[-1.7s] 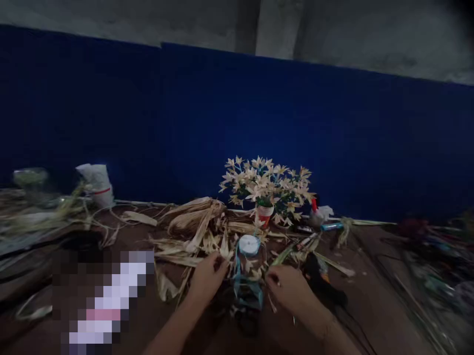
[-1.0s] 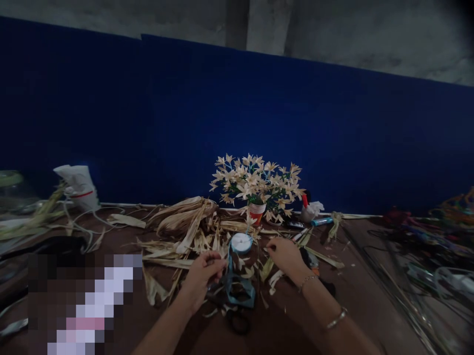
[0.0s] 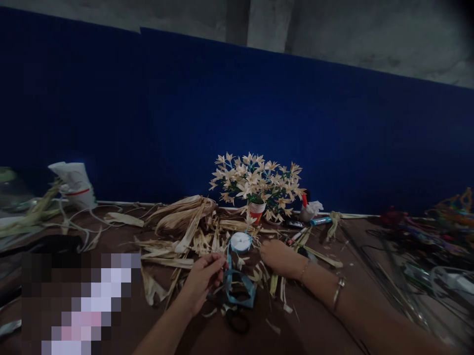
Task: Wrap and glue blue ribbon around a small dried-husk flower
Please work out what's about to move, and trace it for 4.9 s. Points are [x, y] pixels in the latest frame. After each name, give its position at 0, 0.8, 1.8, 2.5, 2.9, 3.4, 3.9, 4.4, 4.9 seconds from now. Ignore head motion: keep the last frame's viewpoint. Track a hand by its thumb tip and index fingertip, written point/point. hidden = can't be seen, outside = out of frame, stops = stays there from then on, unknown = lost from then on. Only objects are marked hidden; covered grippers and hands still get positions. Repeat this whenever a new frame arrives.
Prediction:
blue ribbon strip: [239, 286] [241, 287] [235, 294] stops
left hand: [226, 258]/[223, 263] [228, 260]/[224, 263] [230, 267]/[234, 269] [228, 264]/[232, 267] [229, 266]/[230, 270] stops
right hand: [269, 261]/[266, 263] [263, 247]/[266, 248] [233, 277]/[235, 279] [235, 276]/[234, 275] [235, 276]/[235, 280] [235, 276]/[237, 280] [237, 277]/[237, 276] [238, 276]/[240, 269] [238, 275]/[241, 269]

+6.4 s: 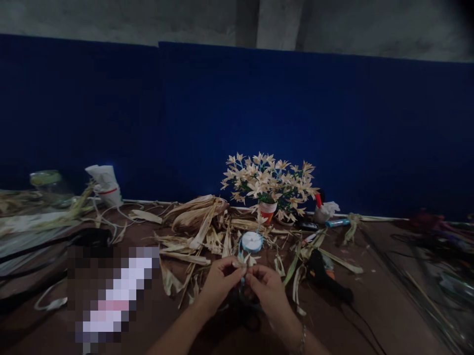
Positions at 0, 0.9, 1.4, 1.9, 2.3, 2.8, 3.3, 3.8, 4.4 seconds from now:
left hand: [246, 268]/[239, 275] [244, 270]/[239, 276] [247, 268]/[242, 275] [245, 269]/[243, 270] [247, 270]/[245, 265] [247, 268]/[247, 271] [246, 269]/[243, 276] [246, 268]/[242, 279] [244, 269]/[239, 276]

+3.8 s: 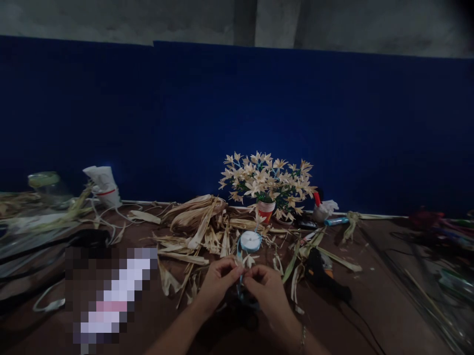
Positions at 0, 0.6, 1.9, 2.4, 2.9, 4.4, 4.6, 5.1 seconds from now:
blue ribbon strip: [242, 292] [240, 289] [240, 290] [244, 292] [252, 290] [246, 288] stops
left hand: [243, 267]/[239, 279] [242, 268]/[237, 275] [243, 264]/[243, 271] [243, 264]/[244, 268] [240, 262]/[239, 263] [228, 252]/[228, 250] [230, 254]/[228, 251] [232, 254]/[230, 253]
right hand: [243, 278]/[247, 283] [246, 276]/[247, 278] [242, 272]/[246, 276] [245, 266]/[246, 261] [264, 254]/[261, 250] [293, 262]/[289, 262] [266, 269]/[258, 263] [261, 272]/[251, 260]

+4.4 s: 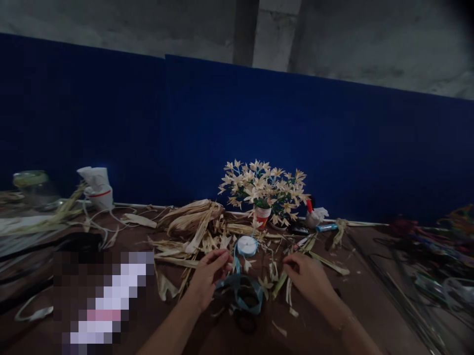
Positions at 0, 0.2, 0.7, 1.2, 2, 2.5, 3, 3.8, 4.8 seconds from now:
black hot glue gun: [333, 289] [333, 289] [333, 289] [318, 276] [318, 264] [258, 274] stops
left hand: [228, 255]/[227, 254] [230, 257]/[228, 255] [232, 257]/[229, 256] [234, 260]/[232, 258] [236, 261]/[235, 259] [239, 265]/[238, 266] unknown
right hand: [289, 265]/[285, 265] [263, 272]/[256, 267] [259, 275]/[250, 264] [330, 273]/[315, 265] [320, 275]/[319, 262] [257, 279]/[260, 283] [258, 277]/[255, 276] [259, 279]/[263, 284] [261, 280]/[263, 284]

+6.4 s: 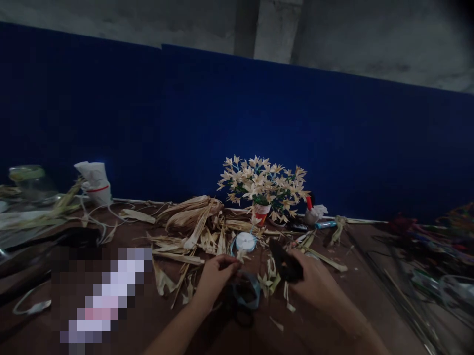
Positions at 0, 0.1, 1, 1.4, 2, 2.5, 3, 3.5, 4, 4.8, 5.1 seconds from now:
small dried-husk flower: [241, 257] [240, 257] [241, 259] [240, 260] [240, 259] [240, 260] [238, 261] [224, 257] [229, 261] [239, 261] [240, 260]
blue ribbon strip: [247, 290] [246, 290] [247, 290] [246, 289] [246, 289] [246, 288] [245, 289] [229, 281] [240, 281] [246, 291] [246, 293]
black hot glue gun: [286, 262] [303, 266] [310, 265] [321, 280] stops
left hand: [242, 264]/[238, 264] [240, 262]/[236, 262] [239, 261]/[236, 263] [239, 262]/[236, 264] [238, 261]/[235, 262] [234, 258]/[233, 260] [231, 254]/[230, 257] [224, 250]/[223, 250] [228, 253]/[227, 254] [240, 264]/[235, 265] [241, 264]/[237, 265]
right hand: [291, 275]/[287, 264] [309, 280]/[302, 270] [300, 269]/[293, 266] [280, 278]/[273, 276] [287, 281]/[276, 279] [293, 263]/[285, 263] [285, 261]/[278, 262] [235, 278]/[230, 272] [244, 257]/[241, 259] [240, 259]/[244, 264] [241, 259]/[245, 264]

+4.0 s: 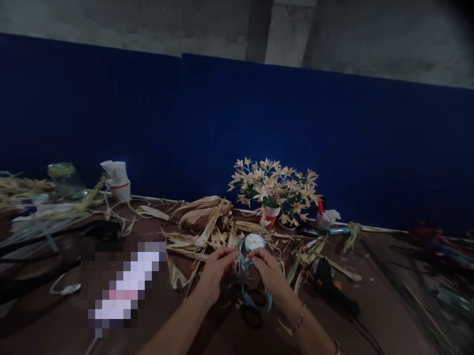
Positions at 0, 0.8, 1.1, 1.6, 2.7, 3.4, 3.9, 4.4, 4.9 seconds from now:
small dried-husk flower: [239, 260] [249, 261] [249, 260] [250, 259] [251, 256] [252, 256] [250, 258] stops
blue ribbon strip: [250, 281] [255, 292] [256, 293] [256, 294] [253, 292] [253, 289] stops
left hand: [238, 252]/[237, 253] [250, 264]/[245, 265] [250, 264]/[246, 265] [251, 264]/[248, 265] [251, 265]/[249, 267] [247, 263]/[247, 254] [251, 263]/[247, 267] stops
right hand: [254, 258]/[250, 259] [250, 259]/[254, 264] [251, 259]/[254, 265] [251, 260]/[253, 265] [253, 259]/[251, 264] [253, 262]/[254, 269] [252, 264]/[251, 267] [250, 265]/[249, 260] [251, 265]/[251, 254]

